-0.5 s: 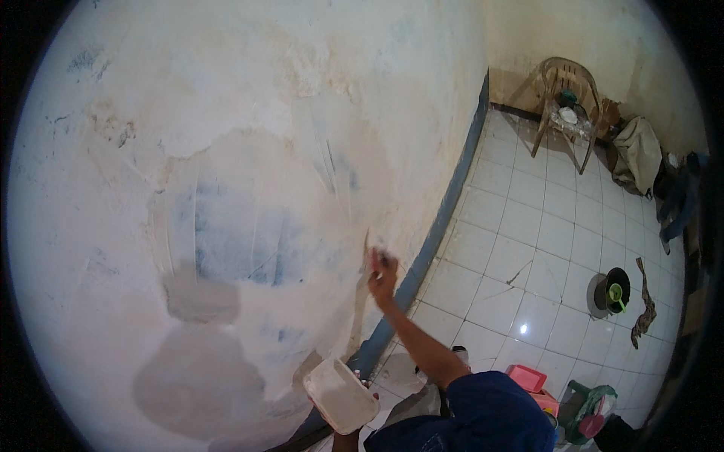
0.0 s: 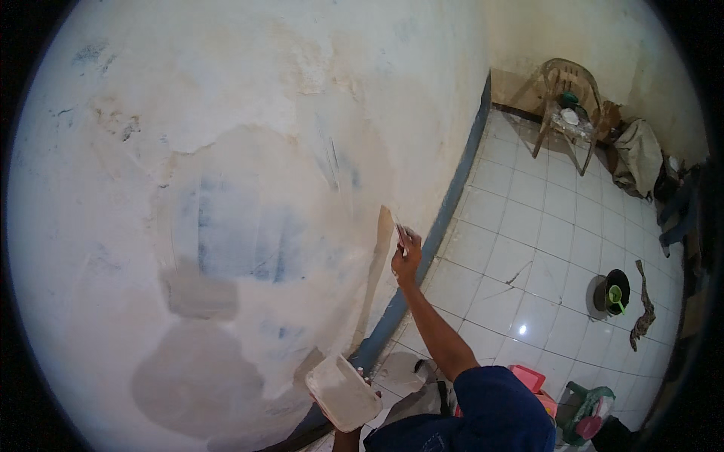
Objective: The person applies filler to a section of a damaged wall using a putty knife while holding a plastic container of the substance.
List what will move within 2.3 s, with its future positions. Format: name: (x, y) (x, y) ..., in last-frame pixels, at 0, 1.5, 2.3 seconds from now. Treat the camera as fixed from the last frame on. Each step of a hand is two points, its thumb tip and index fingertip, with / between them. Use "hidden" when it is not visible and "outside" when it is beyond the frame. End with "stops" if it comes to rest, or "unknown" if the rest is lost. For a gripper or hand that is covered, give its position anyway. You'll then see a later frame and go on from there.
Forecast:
putty knife: (399, 229) (402, 176) (415, 187)
right hand: (402, 249)/(399, 230) (408, 201)/(401, 183) (416, 206)/(413, 192)

